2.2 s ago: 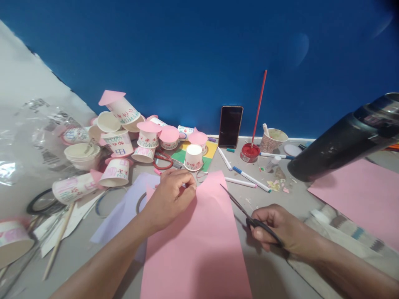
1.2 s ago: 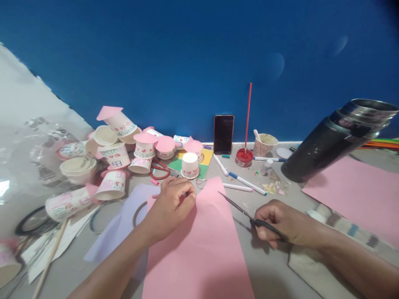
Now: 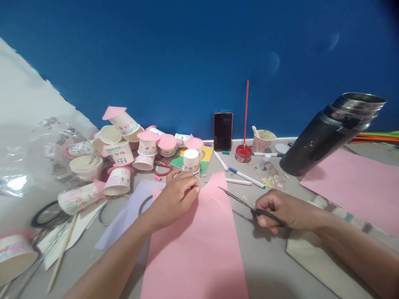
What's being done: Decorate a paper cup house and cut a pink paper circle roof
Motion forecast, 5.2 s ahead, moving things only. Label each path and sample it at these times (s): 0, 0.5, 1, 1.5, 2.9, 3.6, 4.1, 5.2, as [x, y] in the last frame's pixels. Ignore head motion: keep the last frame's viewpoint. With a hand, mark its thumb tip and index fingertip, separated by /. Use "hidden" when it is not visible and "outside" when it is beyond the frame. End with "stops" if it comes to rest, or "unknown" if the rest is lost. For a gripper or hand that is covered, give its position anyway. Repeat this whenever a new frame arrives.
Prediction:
pink paper sheet: [195, 244] [186, 230] [189, 230] [188, 229] [199, 227] [188, 217] [184, 216] [182, 217]
left hand: [197, 187]/[193, 198] [197, 180]/[190, 193] [199, 182]/[193, 196] [201, 181]/[196, 195] [176, 193]/[172, 180] [168, 178]/[167, 172] [165, 177]/[160, 173] [162, 180]/[157, 173]
right hand: [254, 225]/[271, 227] [252, 227]/[266, 230] [250, 227]/[264, 230] [251, 227]/[265, 230] [253, 224]/[267, 226] [251, 217]/[265, 221] [253, 217]/[264, 224] [254, 219]/[267, 226]

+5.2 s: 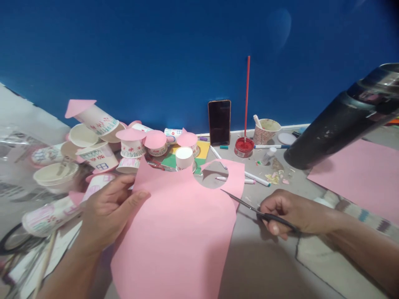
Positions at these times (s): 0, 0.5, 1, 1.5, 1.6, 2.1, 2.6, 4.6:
pink paper sheet: [176, 233] [174, 235] [174, 236] [170, 239] [170, 240] [168, 241] [162, 243] [195, 175]
black scissors: [260, 213] [260, 216] [261, 217] [261, 217] [261, 218] [260, 219] [260, 200] [305, 189]
small pink paper scrap: hidden hidden hidden hidden hidden [243, 218] [232, 185] [232, 185]
left hand: [149, 191]/[143, 182] [152, 189]/[145, 180] [154, 189]/[148, 178] [154, 187]/[149, 177] [154, 186]/[149, 177] [155, 187]/[151, 175] [162, 187]/[152, 173] [201, 226]/[197, 193]
right hand: [263, 234]/[276, 235] [265, 237]/[276, 237] [266, 241]/[277, 239] [263, 240]/[279, 241] [263, 240]/[279, 241] [267, 245]/[280, 241] [259, 220]/[267, 221] [312, 200]/[274, 202]

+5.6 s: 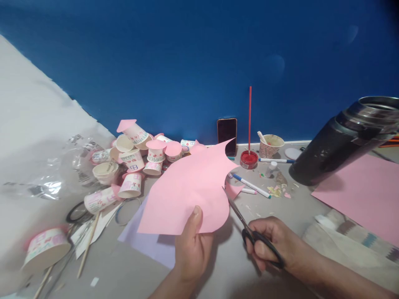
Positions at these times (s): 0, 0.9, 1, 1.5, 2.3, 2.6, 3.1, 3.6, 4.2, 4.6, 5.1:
pink paper sheet: [190, 189] [190, 191] [190, 191] [188, 191] [192, 194] [192, 198] [195, 198] [195, 201] [197, 201] [196, 201] [198, 204]
black scissors: [249, 233] [251, 231] [251, 230] [252, 233] [252, 236] [251, 238] [251, 240] [252, 242] [252, 246] [252, 248] [253, 251]
left hand: [197, 202]/[202, 189] [201, 204]/[201, 189] [203, 205]/[201, 188] [202, 217]/[197, 211] [201, 217]/[196, 212] [200, 221]/[198, 217] [198, 219]/[203, 201] [197, 224]/[206, 210] [198, 231]/[207, 225] [197, 234]/[206, 222] [197, 239]/[203, 230]
right hand: [251, 246]/[251, 255] [248, 246]/[258, 256] [248, 247]/[259, 257] [247, 251]/[260, 259] [247, 257]/[261, 261] [250, 262]/[259, 264] [250, 264]/[261, 268] [251, 268]/[261, 269] [251, 276]/[262, 274] [253, 278]/[265, 276] [253, 282]/[266, 279]

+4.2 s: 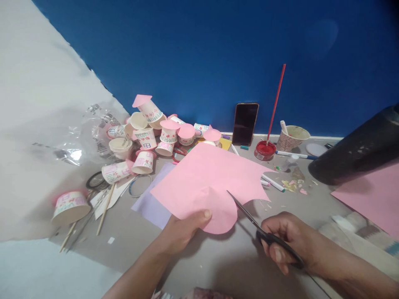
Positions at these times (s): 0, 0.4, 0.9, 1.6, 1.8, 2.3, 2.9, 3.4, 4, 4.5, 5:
pink paper sheet: [209, 183] [208, 183] [210, 186] [213, 192] [218, 194] [220, 199] [223, 205] [228, 206] [231, 205] [211, 194] [213, 205]
black scissors: [263, 233] [263, 234] [263, 237] [264, 243] [265, 245] [266, 248] [264, 246] [264, 245] [263, 243] [267, 246] [267, 252]
left hand: [210, 210]/[217, 207] [210, 213]/[216, 204] [208, 217]/[212, 211] [209, 226]/[212, 220] [209, 229]/[213, 224] [211, 234]/[212, 225] [208, 231]/[214, 229] [209, 233]/[218, 225] [207, 232]/[220, 215] [200, 213]/[205, 204] [203, 235]/[209, 226]
right hand: [261, 259]/[271, 259] [262, 261]/[273, 261] [262, 264]/[274, 264] [267, 275]/[277, 272] [266, 275]/[277, 273] [267, 282]/[277, 275] [265, 278]/[281, 278] [270, 272]/[282, 274] [264, 270]/[281, 269] [275, 271]/[283, 278] [281, 277]/[278, 282]

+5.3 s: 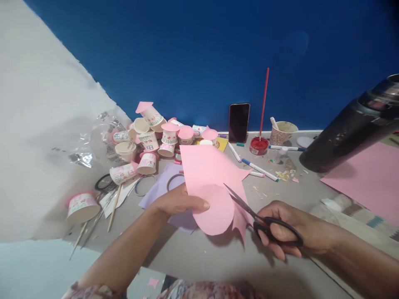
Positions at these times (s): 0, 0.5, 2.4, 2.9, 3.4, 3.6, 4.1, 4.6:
pink paper sheet: [212, 184] [206, 184] [210, 186] [210, 187] [209, 187] [209, 188] [208, 189] [209, 192]
black scissors: [259, 220] [256, 220] [258, 224] [258, 224] [257, 224] [257, 224] [256, 226] [257, 230]
left hand: [208, 209]/[209, 204] [205, 208]/[212, 200] [208, 200]/[213, 199] [208, 203]/[210, 204] unknown
right hand: [272, 230]/[265, 246] [265, 237]/[268, 248] [258, 246]/[269, 247] [254, 246]/[267, 247] [257, 250]/[270, 251] [256, 252]/[271, 251] [255, 252]/[270, 249] [257, 257]/[271, 256]

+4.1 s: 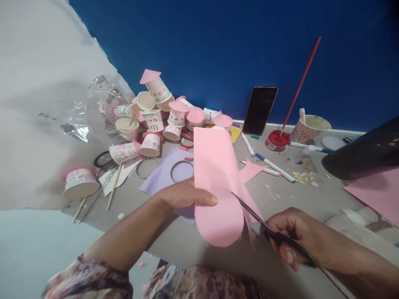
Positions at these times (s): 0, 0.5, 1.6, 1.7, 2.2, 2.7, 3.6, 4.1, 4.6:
pink paper sheet: [219, 184] [220, 187] [221, 191] [221, 194] [222, 190] [236, 166] [266, 155] [251, 163] [252, 164]
black scissors: [270, 231] [269, 235] [268, 240] [269, 240] [266, 237] [267, 219] [268, 218] [261, 211] [265, 212]
left hand: [219, 206]/[221, 203] [220, 212]/[221, 209] [218, 219]/[226, 216] [218, 221]/[224, 217] [218, 218]/[225, 208] [231, 183]/[231, 185] [241, 170]/[236, 172] [237, 167]/[235, 166] [240, 170]/[236, 169]
right hand: [268, 261]/[283, 258] [270, 266]/[282, 264] [270, 273]/[285, 271] [270, 272]/[284, 271] [266, 267]/[280, 263] [263, 242]/[273, 241] [257, 239]/[270, 240] [254, 227]/[265, 236] [261, 227]/[265, 233]

